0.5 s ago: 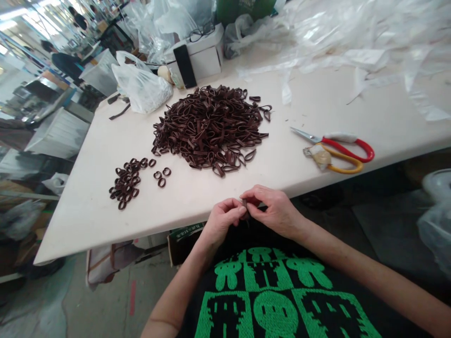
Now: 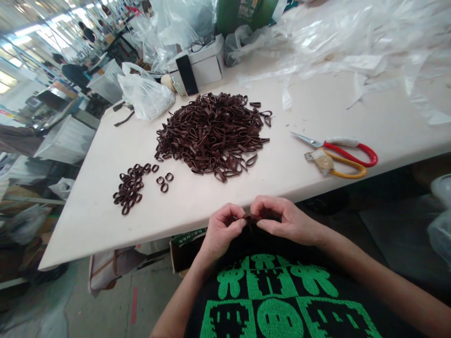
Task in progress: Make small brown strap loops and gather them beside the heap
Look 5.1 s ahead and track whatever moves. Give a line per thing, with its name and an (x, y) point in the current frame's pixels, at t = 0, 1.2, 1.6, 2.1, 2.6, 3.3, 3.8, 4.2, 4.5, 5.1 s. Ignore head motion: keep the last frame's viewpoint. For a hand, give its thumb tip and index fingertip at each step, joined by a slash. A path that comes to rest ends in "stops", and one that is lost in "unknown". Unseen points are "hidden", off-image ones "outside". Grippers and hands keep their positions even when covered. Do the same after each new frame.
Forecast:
small brown strap loop: (251, 220) (220, 200) (161, 177) (161, 173) stops
small brown strap loop: hidden hidden hidden (194, 173) (238, 205) (242, 220) (246, 216) (244, 213) (198, 196) (155, 188)
left hand: (247, 221)/(242, 222) (210, 202)/(209, 201) (169, 180)/(168, 178) (196, 178)/(194, 180) (239, 212)/(228, 214) (239, 220)/(235, 221) (240, 220)/(239, 222) (234, 215)/(233, 215) (191, 199)/(188, 199) (187, 178)/(189, 171)
right hand: (259, 222)/(259, 222) (256, 207)/(253, 202) (272, 196)/(267, 194) (272, 197)/(266, 197) (242, 208)/(233, 197) (252, 225)/(251, 227) (252, 217)/(251, 217) (250, 211)/(247, 212) (255, 196)/(252, 191) (264, 181)/(261, 180)

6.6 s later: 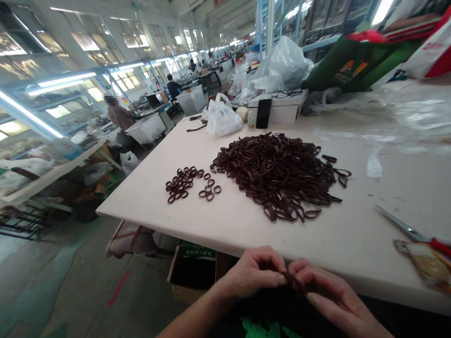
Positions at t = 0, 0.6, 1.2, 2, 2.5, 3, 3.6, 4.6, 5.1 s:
small brown strap loop: (293, 282) (294, 289) (291, 278) (248, 226) (212, 190) stops
small brown strap loop: hidden hidden hidden hidden hidden (262, 200) (302, 250) (302, 262) (293, 255)
left hand: (291, 284)/(283, 278) (292, 282)/(286, 279) (289, 275)/(285, 275) (242, 224)/(239, 223) (255, 210)/(264, 207) (264, 203)/(260, 205) (293, 257)/(293, 255) (296, 266)/(289, 265) (280, 253)/(277, 251)
right hand: (304, 289)/(305, 300) (301, 300)/(299, 310) (295, 281)/(299, 286) (313, 257)/(306, 251) (334, 240)/(326, 237) (335, 242)/(325, 237) (304, 253)/(295, 245) (306, 272)/(305, 272) (301, 259)/(294, 256)

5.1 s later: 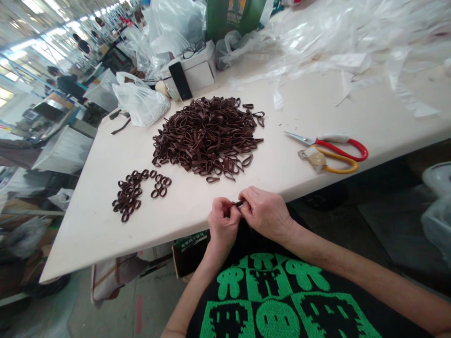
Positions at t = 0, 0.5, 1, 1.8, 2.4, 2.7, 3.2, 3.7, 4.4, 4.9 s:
red and yellow handled scissors: (326, 150) (326, 150) (326, 150) (326, 150) (326, 150) (326, 150) (328, 151) (342, 198) (291, 231) (287, 227)
small brown strap loop: (237, 204) (208, 198) (164, 186) stops
small brown strap loop: hidden hidden hidden (193, 163) (230, 198) (227, 201) (227, 199) (230, 199) (239, 207) (242, 212)
left hand: (232, 207)/(229, 207) (204, 200)/(202, 196) (187, 178)/(188, 174) (193, 168)/(194, 167) (232, 197)/(232, 201) (225, 198)/(228, 199) (227, 196)/(229, 189) (228, 197)/(229, 195) (239, 203)/(238, 204) (244, 206)/(243, 204)
right hand: (247, 202)/(242, 203) (254, 193)/(249, 188) (267, 175)/(263, 175) (268, 176)/(263, 177) (237, 209)/(230, 186) (302, 157)/(300, 148) (320, 157)/(339, 156) (317, 206)/(316, 199) (273, 242)/(278, 234) (271, 229)/(284, 228)

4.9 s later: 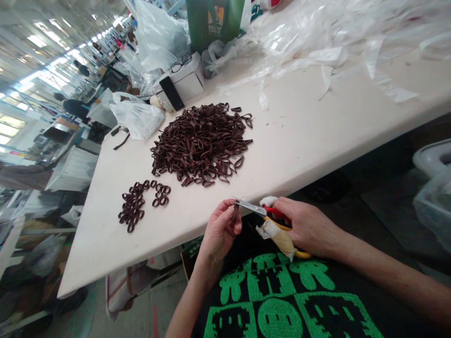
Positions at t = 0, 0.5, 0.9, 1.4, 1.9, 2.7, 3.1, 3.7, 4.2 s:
red and yellow handled scissors: (278, 223) (277, 216) (278, 216) (322, 146) (305, 170) (287, 169) (285, 188) (282, 214) (281, 213)
left hand: (235, 206)/(236, 204) (237, 207)/(238, 205) (237, 207)/(237, 207) (236, 211)/(235, 207) (237, 210)/(229, 209) (242, 214)/(236, 214) (236, 211)/(230, 212) (235, 214)/(230, 214) (238, 215)/(233, 215)
right hand: (265, 226)/(277, 224) (264, 222)/(271, 208) (264, 222)/(273, 209) (317, 150)/(322, 149) (289, 175)/(294, 172) (280, 174)/(280, 166) unknown

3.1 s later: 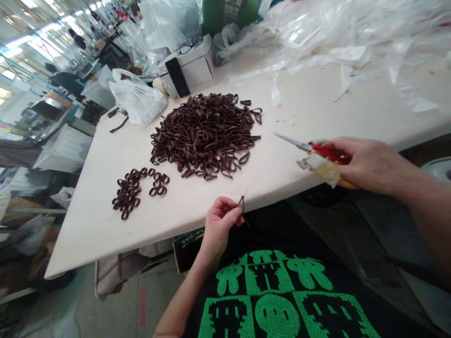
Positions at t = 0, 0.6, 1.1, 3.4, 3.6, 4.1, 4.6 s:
red and yellow handled scissors: (292, 190) (285, 215) (285, 214) (333, 134) stops

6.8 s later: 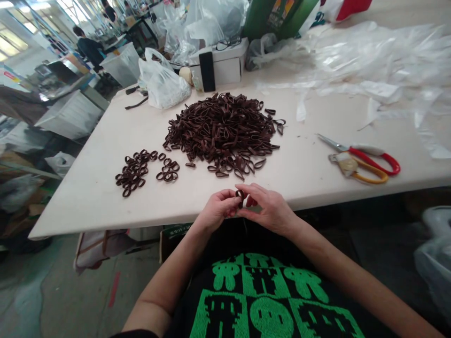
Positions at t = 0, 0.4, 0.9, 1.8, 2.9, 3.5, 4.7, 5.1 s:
small brown strap loop: (240, 195) (242, 208) (246, 213) (246, 213) hidden hidden hidden hidden
small brown strap loop: (190, 164) (190, 164) (190, 164) (190, 164) (192, 162) (244, 207) (243, 214) (248, 211)
left hand: (242, 198)/(237, 202) (241, 203)/(236, 206) (246, 220)/(239, 220) (241, 216)/(241, 216) (193, 162)/(193, 163) (243, 211)/(241, 211) (244, 214)/(244, 213) (244, 216)/(244, 210)
right hand: (239, 208)/(235, 188) (244, 210)/(235, 200) (252, 212)/(249, 214) (250, 210)/(247, 208) (258, 188)/(256, 187) (249, 206)/(242, 206) (247, 218)/(246, 220) (250, 209)/(250, 208)

